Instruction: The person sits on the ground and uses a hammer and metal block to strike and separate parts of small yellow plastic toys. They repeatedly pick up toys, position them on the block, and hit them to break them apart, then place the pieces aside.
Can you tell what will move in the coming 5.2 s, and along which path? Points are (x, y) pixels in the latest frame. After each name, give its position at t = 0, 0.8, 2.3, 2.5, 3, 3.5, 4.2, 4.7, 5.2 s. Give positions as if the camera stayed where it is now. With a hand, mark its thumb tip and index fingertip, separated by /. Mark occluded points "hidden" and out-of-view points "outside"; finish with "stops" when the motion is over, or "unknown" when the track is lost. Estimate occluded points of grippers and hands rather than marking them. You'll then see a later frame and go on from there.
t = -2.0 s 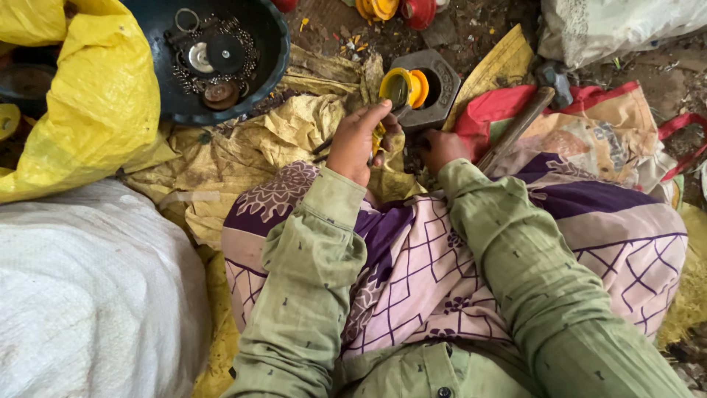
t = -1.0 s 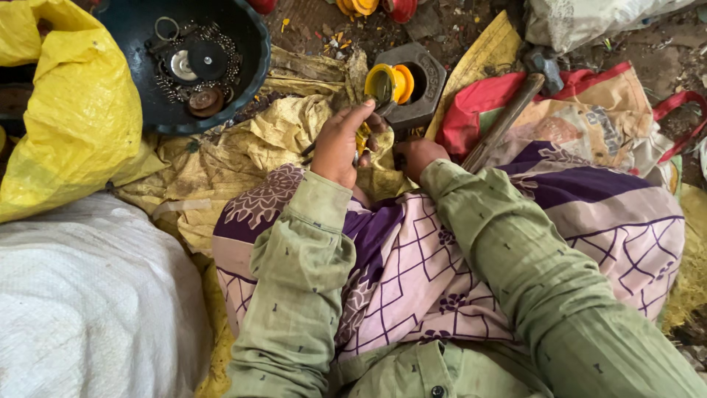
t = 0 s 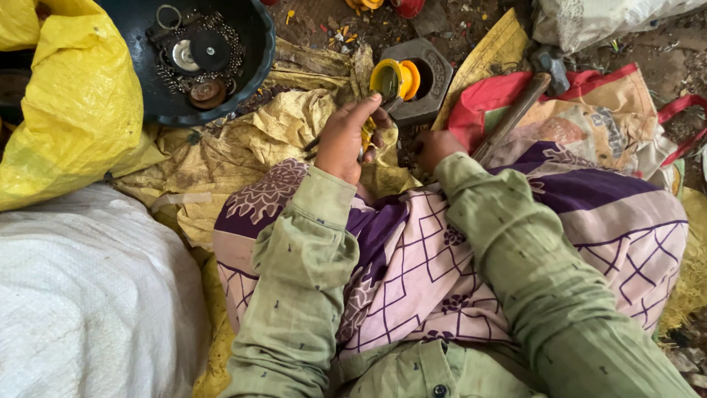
right hand: (418, 154)/(415, 145) (443, 116)/(439, 112) (434, 138)/(433, 131) (424, 146)/(424, 128) (416, 144)/(423, 130) (445, 114)/(441, 120) (430, 139)/(432, 128) (444, 118)/(444, 109) (431, 161)/(438, 161)

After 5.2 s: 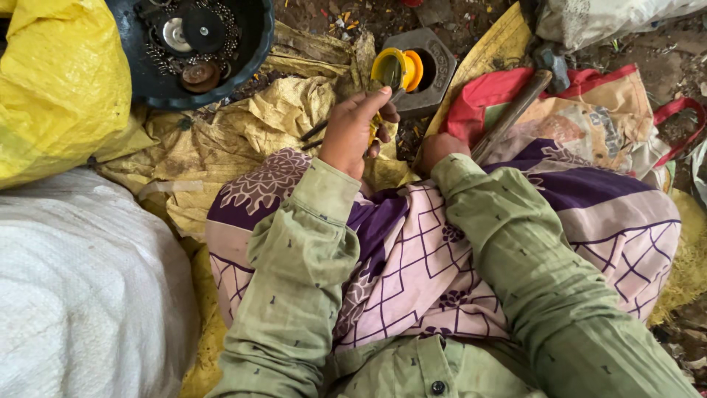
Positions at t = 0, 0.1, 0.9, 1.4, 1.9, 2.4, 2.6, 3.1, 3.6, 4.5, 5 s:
yellow plastic spool-shaped toy: (398, 70) (398, 70) (398, 70) (398, 70) (398, 70) (398, 70) (398, 70) (416, 63) (485, 101) (489, 106) (480, 105)
metal pliers: (390, 98) (390, 98) (390, 98) (390, 98) (390, 98) (390, 98) (400, 117) (501, 124) (547, 177) (538, 182) (518, 172)
handful of yellow plastic scraps: (374, 125) (374, 125) (396, 146) (214, 123) hidden hidden hidden hidden hidden hidden hidden
left hand: (384, 92)/(390, 107) (384, 91)/(390, 107) (379, 99)/(417, 117) (168, 92)/(180, 81) outside (354, 98)/(331, 85) (347, 134)/(330, 110) (381, 111)/(340, 139) (399, 168)/(392, 148) (422, 172)/(417, 156) (411, 157)/(393, 153)
right hand: (428, 158)/(435, 158) (421, 166)/(430, 164) (484, 119)/(439, 97) (541, 97)/(503, 101) (503, 95)/(474, 107) (489, 113)/(469, 122) (484, 115)/(467, 125) (478, 112)/(471, 107) (497, 112)/(520, 68) (509, 111)/(520, 79) (489, 116)/(514, 72)

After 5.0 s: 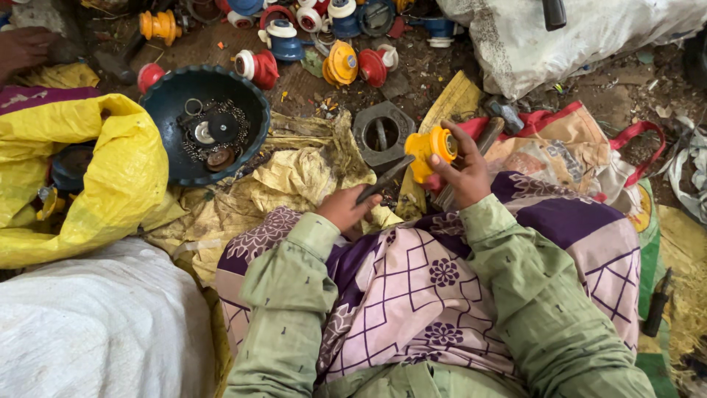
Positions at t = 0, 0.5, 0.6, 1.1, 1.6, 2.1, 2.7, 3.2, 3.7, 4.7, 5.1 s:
yellow plastic spool-shaped toy: (430, 150) (426, 157) (424, 157) (399, 152) (355, 149) (362, 141) (355, 139) (352, 150) (348, 152) (367, 146) (358, 144)
metal pliers: (377, 186) (379, 187) (377, 187) (355, 185) (329, 176) (337, 169) (329, 174) (328, 187) (325, 184) (345, 177) (338, 172)
hammer with wooden handle: (487, 138) (487, 138) (487, 138) (487, 138) (487, 138) (487, 138) (487, 138) (487, 138) (487, 138) (496, 156) (483, 151)
left hand: (382, 199)/(374, 199) (381, 203)/(375, 191) (381, 203)/(374, 196) (367, 196)/(339, 207) (326, 192)/(314, 193) (328, 187)/(326, 189) (319, 195)/(312, 197) (333, 201)/(308, 210) (332, 192)/(307, 203) (329, 194)/(324, 196) (323, 194)/(321, 195)
right hand: (431, 158)/(445, 122) (428, 161)/(438, 130) (429, 161)/(438, 130) (426, 163)/(431, 134) (438, 154)/(426, 159) (438, 164)/(439, 167) (432, 184)/(436, 180) (429, 206)/(435, 196) (426, 195)/(435, 183) (503, 123)/(495, 130) (470, 146)/(473, 145)

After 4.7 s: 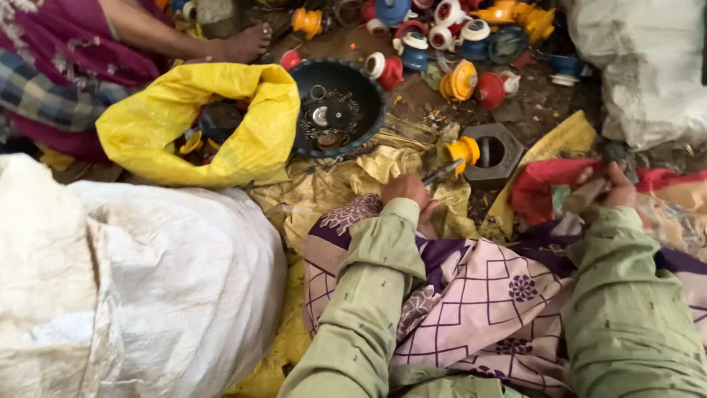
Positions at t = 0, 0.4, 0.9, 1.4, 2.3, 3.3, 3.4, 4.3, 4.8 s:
yellow plastic spool-shaped toy: (464, 153) (458, 148) (467, 149) (475, 146) (490, 140) (483, 139) (481, 136) (483, 138) (481, 132)
metal pliers: (434, 177) (431, 169) (438, 172) (447, 167) (464, 160) stops
hammer with wooden handle: (594, 190) (592, 174) (586, 140) (534, 157) outside outside outside (553, 139) outside
left hand: (418, 187)/(411, 189) (415, 184)/(411, 185) (426, 187)/(418, 185) (433, 184)/(424, 183) (443, 169)/(441, 176) stops
right hand: (609, 160)/(599, 165) (579, 168)/(580, 168) (549, 161)/(550, 165) (524, 191)/(539, 187) outside (699, 130)/(687, 152) (611, 149)/(610, 171) (548, 171)/(555, 191) outside

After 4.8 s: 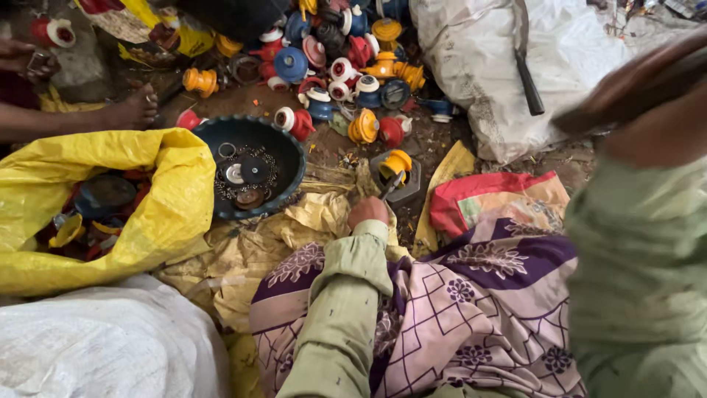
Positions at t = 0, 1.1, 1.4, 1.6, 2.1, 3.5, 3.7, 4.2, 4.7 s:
yellow plastic spool-shaped toy: (395, 166) (399, 168) (403, 170) (401, 168) (395, 171) (389, 145) (372, 153) (358, 155) (345, 126)
metal pliers: (387, 190) (393, 192) (396, 192) (392, 190) (385, 192) (380, 193) (376, 197) (365, 197) (354, 179)
hammer with wooden handle: (641, 94) (462, 150) (486, 135) (630, 91) (449, 165) (474, 203) (464, 206) stops
left hand: (373, 201)/(374, 209) (377, 202)/(378, 209) (380, 205)/(379, 209) (377, 203)/(376, 209) (373, 202)/(374, 209) (400, 212)/(385, 227) (401, 206)/(388, 214) (393, 201)/(382, 210) (367, 185)/(371, 205)
right hand: (593, 115)/(582, 141) (448, 180)/(461, 197) (483, 152)/(480, 177) (578, 121)/(567, 147) (447, 175)/(451, 206) (448, 216)/(469, 192) (438, 222)/(441, 212) (439, 234)/(441, 214) (440, 236)/(441, 214)

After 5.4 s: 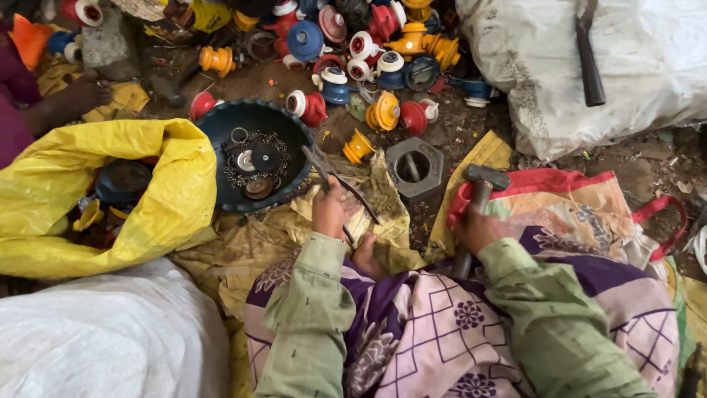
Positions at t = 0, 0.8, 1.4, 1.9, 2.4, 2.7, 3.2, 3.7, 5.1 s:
yellow plastic toy with wide rim: (382, 111) (382, 111) (458, 161) (471, 216) (447, 211) (430, 206) (396, 203) (385, 187) (387, 189)
metal pliers: (335, 188) (337, 183) (358, 196) (374, 219) (351, 232) (351, 232) (351, 232) hidden hidden
hammer with wooden handle: (475, 210) (481, 210) (489, 211) (489, 211) (489, 211) (489, 211) (489, 211) (489, 211) (501, 204)
left hand: (332, 177)/(343, 181) (354, 182)/(357, 199) (372, 217)/(362, 215) (393, 214)/(383, 210) (452, 258)/(420, 203) (445, 241)/(413, 198) (408, 216)/(372, 188) (394, 185)/(364, 163) (401, 209)/(383, 195)
right hand: (454, 226)/(474, 204) (374, 118)/(360, 100) (442, 188)/(450, 155) (503, 208)/(463, 202) (478, 200)/(432, 202) (458, 198)/(420, 208) (427, 224)/(421, 224) (498, 190)/(492, 194) (482, 193)/(476, 198)

